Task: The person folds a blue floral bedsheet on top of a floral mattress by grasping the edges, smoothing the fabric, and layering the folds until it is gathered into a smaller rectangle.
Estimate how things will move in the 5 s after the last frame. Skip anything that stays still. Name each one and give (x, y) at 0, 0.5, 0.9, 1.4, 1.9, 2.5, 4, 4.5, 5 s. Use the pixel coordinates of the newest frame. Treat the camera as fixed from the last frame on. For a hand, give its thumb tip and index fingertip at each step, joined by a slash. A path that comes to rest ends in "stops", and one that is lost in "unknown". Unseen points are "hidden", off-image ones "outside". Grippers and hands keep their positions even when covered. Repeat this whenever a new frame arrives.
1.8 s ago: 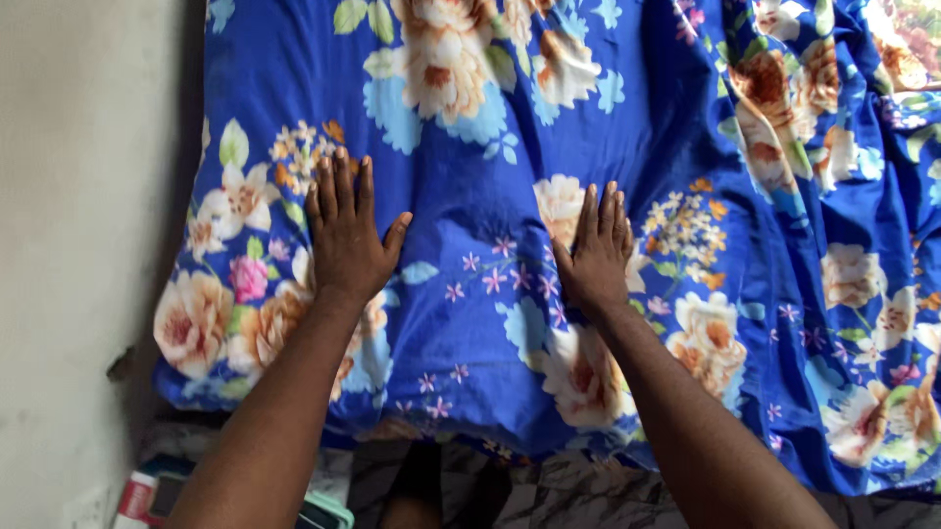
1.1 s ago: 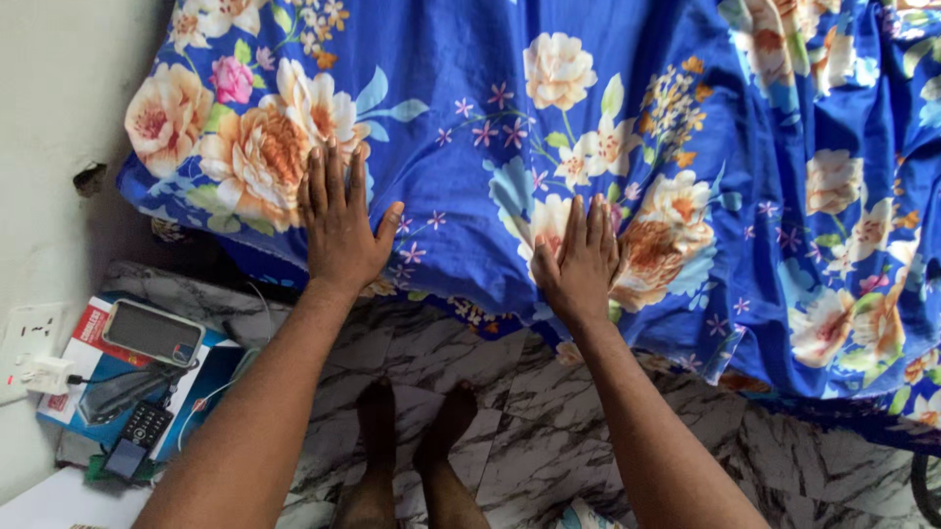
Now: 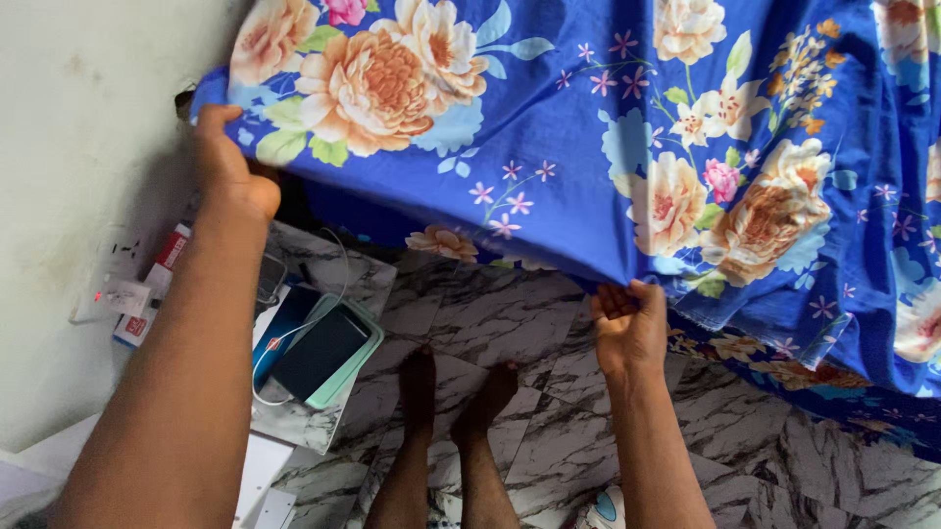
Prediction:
blue floral bedsheet: (603, 147) (592, 151) (583, 168) (653, 202) (691, 229) (878, 329) outside outside outside
left hand: (234, 103)/(249, 96) (203, 78)/(245, 75) (148, 140)/(190, 117) (301, 181)/(291, 169) (629, 339)/(625, 325) (741, 355)/(738, 347) (935, 484)/(920, 470) outside outside
right hand: (638, 282)/(630, 283) (674, 266)/(651, 252) (608, 305)/(585, 297) (652, 347)/(638, 343) (805, 400)/(774, 383) (911, 503)/(893, 469) outside outside outside

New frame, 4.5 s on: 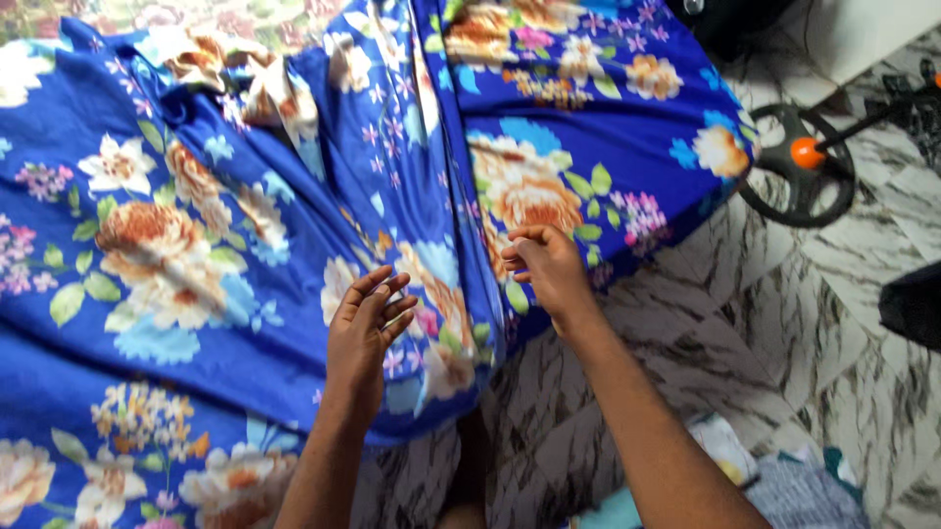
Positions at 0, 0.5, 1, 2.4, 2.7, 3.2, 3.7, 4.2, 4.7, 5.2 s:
blue floral bedsheet: (309, 242) (309, 155) (341, 101) (406, 31) (402, 20) (421, 30) (568, 25) (602, 24) (619, 36) (650, 20)
left hand: (381, 288)/(390, 272) (355, 99)/(365, 94) (416, 78)/(423, 78) (559, 93)/(555, 101) (588, 98)/(584, 101) (628, 100)/(616, 99) (653, 147)/(641, 135) (696, 170)/(685, 157) (715, 163)/(699, 155) (731, 161)/(713, 158)
right hand: (521, 241)/(512, 239) (409, 61)/(419, 52) (435, 21)/(433, 32) (678, 12)/(665, 19) outside (774, 2)/(759, 15) outside outside/(825, 13) outside/(824, 6) outside

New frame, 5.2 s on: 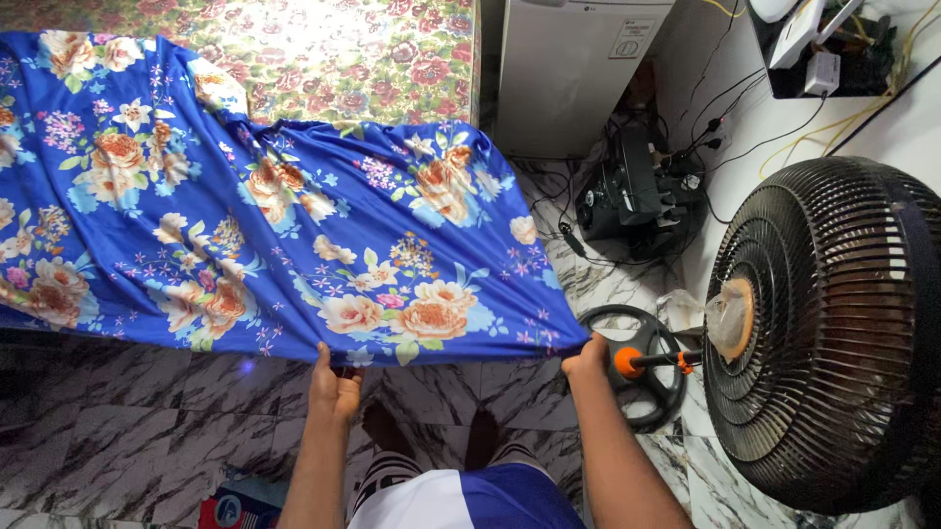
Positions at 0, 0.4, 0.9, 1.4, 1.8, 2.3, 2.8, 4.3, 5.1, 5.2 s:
blue floral bedsheet: (250, 228) (257, 222) (199, 248) (202, 250) (227, 266) (253, 283) (224, 294) (107, 193) stops
left hand: (319, 346)/(337, 341) (310, 342)/(333, 333) (263, 343)/(286, 332) (256, 389)/(271, 373) (275, 400)/(282, 392) (278, 439)/(276, 437) (264, 466)/(257, 453) outside outside outside
right hand: (597, 326)/(581, 317) (572, 327)/(556, 330) (609, 336)/(592, 329) (600, 383)/(585, 371) (610, 401)/(587, 393) (588, 409)/(573, 406) (551, 427)/(543, 422) (178, 249)/(172, 236) (187, 73)/(184, 73) (205, 65)/(202, 65)

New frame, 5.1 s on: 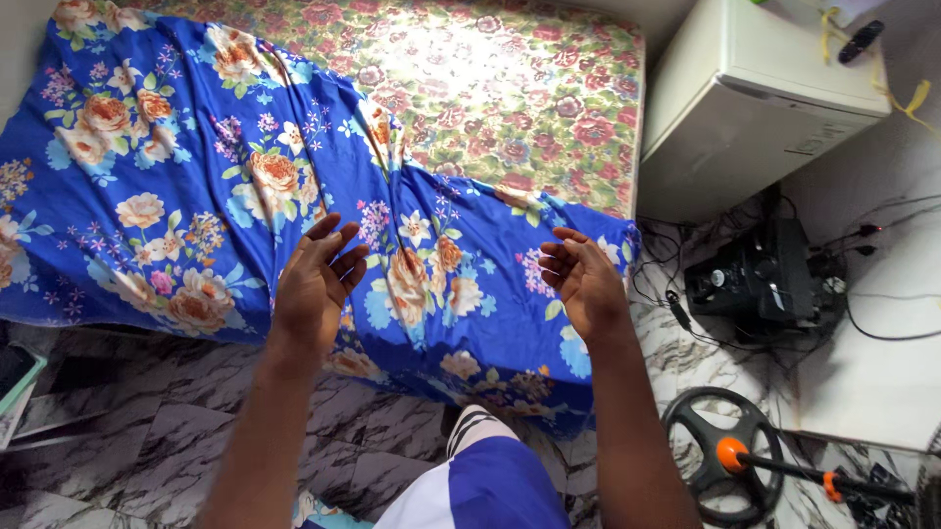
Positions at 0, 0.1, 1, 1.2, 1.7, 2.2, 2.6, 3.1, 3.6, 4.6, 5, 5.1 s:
blue floral bedsheet: (287, 235) (287, 235) (287, 235) (397, 196) (427, 192) (433, 195) (443, 183) (461, 158) (454, 157) (450, 142) (439, 152) (429, 151)
left hand: (330, 237)/(335, 219) (346, 207)/(351, 193) (400, 115)/(400, 98) (411, 102)/(410, 83) (415, 101)/(419, 81) (414, 99)/(412, 90) (418, 85)/(414, 78) (420, 73)/(419, 70) (414, 65)/(414, 64) (449, 94)/(434, 73) (448, 135)/(437, 114) (441, 145)/(431, 122)
right hand: (573, 242)/(558, 234) (563, 217)/(550, 209) (506, 162)/(512, 148) (512, 162)/(521, 153) (561, 159)/(568, 155) (543, 165)/(550, 163) (559, 151)/(559, 152) (594, 112)/(597, 107) (580, 116)/(582, 113) (531, 119)/(551, 109) (502, 156)/(524, 143) (494, 167)/(517, 153)

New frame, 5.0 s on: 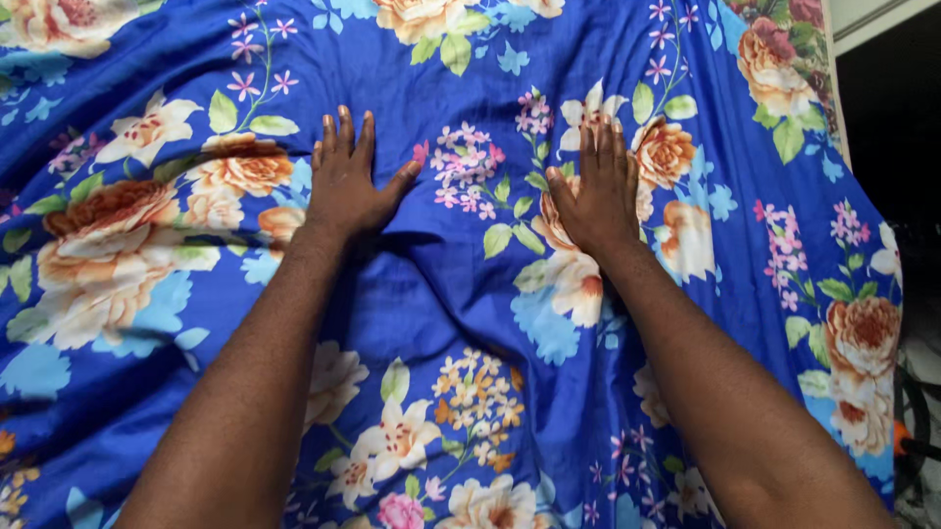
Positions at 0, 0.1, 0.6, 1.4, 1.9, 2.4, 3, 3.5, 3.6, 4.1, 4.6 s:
blue floral bedsheet: (434, 264) (421, 270) (388, 302) (429, 367) (418, 342) (398, 365) (374, 268) stops
left hand: (416, 171)/(364, 114) (416, 210)/(363, 149) (420, 422)/(364, 348) outside outside outside outside outside unknown
right hand: (552, 175)/(590, 124) (547, 215)/(586, 162) (555, 391)/(586, 342) outside outside outside outside outside outside outside unknown

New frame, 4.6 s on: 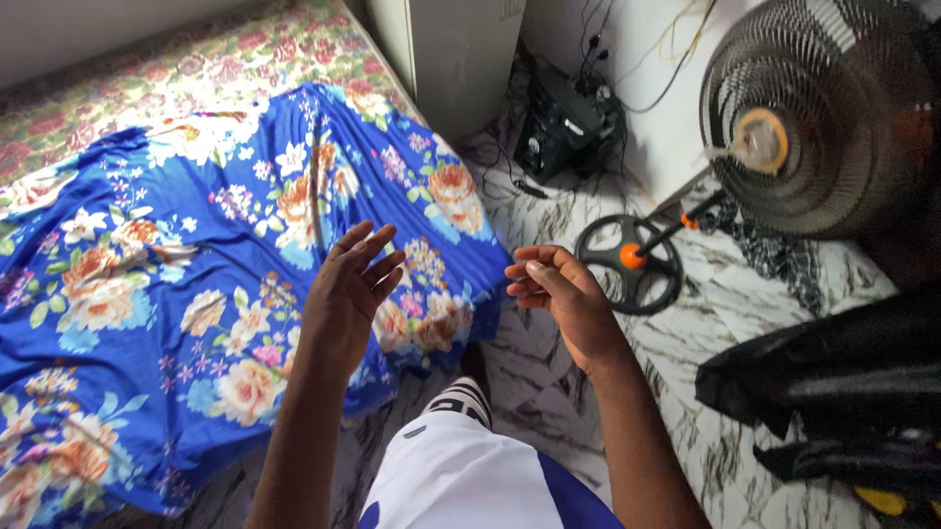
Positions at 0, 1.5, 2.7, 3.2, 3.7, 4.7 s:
blue floral bedsheet: (221, 287) (221, 287) (300, 139) (275, 116) (264, 142) (301, 124)
left hand: (356, 246)/(371, 223) (398, 12)/(396, 22) (386, 53)/(385, 62) (357, 53)/(356, 57) (319, 64)/(317, 69) (315, 92)/(316, 87)
right hand: (535, 262)/(518, 256) (454, 53)/(449, 58) (433, 40)/(441, 40) (428, 14)/(437, 15) (423, 51)/(427, 51) (394, 98)/(395, 100)

